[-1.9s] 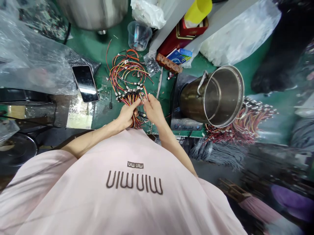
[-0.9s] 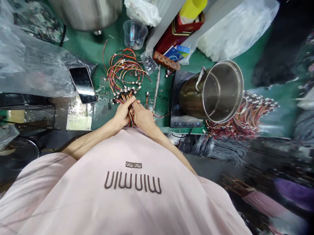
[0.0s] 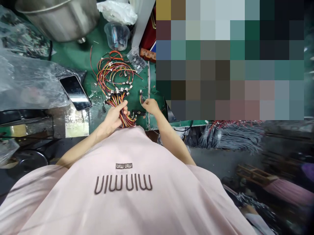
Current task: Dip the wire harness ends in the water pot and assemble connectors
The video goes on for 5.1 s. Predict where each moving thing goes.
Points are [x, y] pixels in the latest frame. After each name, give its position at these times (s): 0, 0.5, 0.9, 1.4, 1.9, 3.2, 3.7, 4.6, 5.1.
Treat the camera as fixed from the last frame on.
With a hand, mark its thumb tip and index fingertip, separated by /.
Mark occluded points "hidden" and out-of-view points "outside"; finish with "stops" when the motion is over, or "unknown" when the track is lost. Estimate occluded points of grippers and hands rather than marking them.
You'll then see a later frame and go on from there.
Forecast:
bundle of red, yellow and black wire harnesses: [120, 108] [124, 107] stops
single wire harness with white connector: [144, 106] [134, 106] hidden hidden hidden hidden hidden hidden hidden
left hand: [128, 99]/[125, 104] [131, 99]/[132, 102] [134, 103]/[133, 108] [134, 102]/[131, 109] [135, 103]/[132, 108] [133, 101]/[132, 105] [133, 101]/[132, 105] [136, 102]/[132, 108] [137, 105]/[133, 108]
right hand: [144, 104]/[144, 106] [136, 108]/[138, 111] [135, 102]/[137, 93] [136, 99]/[133, 93] [139, 99]/[133, 96] [136, 101]/[130, 96] [137, 101]/[130, 95] [128, 97]/[133, 103] [127, 95]/[135, 103]

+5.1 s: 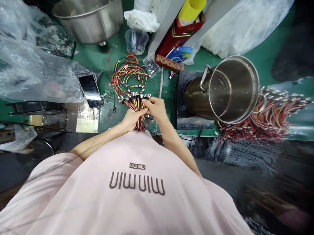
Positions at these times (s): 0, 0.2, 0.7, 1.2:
bundle of red, yellow and black wire harnesses: [137, 110] [138, 110] [139, 107] [146, 102]
left hand: [149, 109]/[145, 110] [150, 108]/[147, 108] [149, 103]/[146, 109] [151, 82]/[154, 83]
right hand: [141, 98]/[148, 107] [141, 98]/[148, 106] [148, 98]/[146, 105] [143, 124]/[145, 119]

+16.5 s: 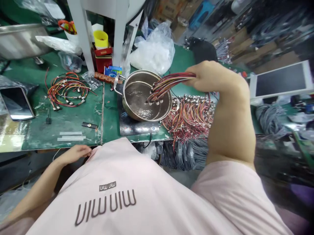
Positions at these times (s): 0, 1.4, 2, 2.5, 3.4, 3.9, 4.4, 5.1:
bundle of red, yellow and black wire harnesses: [173, 80] [164, 81] [176, 74] [170, 93] [172, 92] [176, 70] [175, 75] [168, 85]
left hand: [97, 147]/[95, 152] [118, 83]/[115, 60] [106, 120]/[107, 115] [132, 125]/[131, 115] [132, 126]/[130, 119] [117, 122]/[111, 103] [98, 126]/[99, 118] [78, 122]/[85, 117]
right hand: [185, 82]/[185, 84] [183, 85]/[179, 82] [197, 73]/[188, 77] [199, 86]/[184, 92] [198, 88]/[180, 91] [204, 75]/[200, 76] [189, 77]/[189, 80] [187, 93]/[198, 95]

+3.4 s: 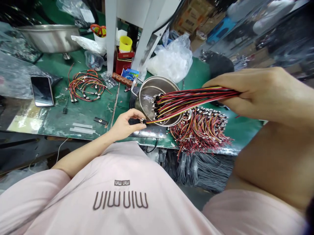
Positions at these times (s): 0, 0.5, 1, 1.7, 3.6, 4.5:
bundle of red, yellow and black wire harnesses: [195, 98] [199, 78] [197, 83] [197, 90] [209, 128] [209, 128]
left hand: [146, 126]/[144, 119] [132, 121]/[128, 102] [113, 121]/[114, 114] [95, 115]/[100, 111] [122, 128]/[118, 127] [66, 125]/[72, 124]
right hand: [224, 97]/[203, 99] [229, 86]/[225, 87] [210, 86]/[210, 90] [216, 100]/[224, 104] [241, 126]/[240, 122] [99, 122]/[100, 117]

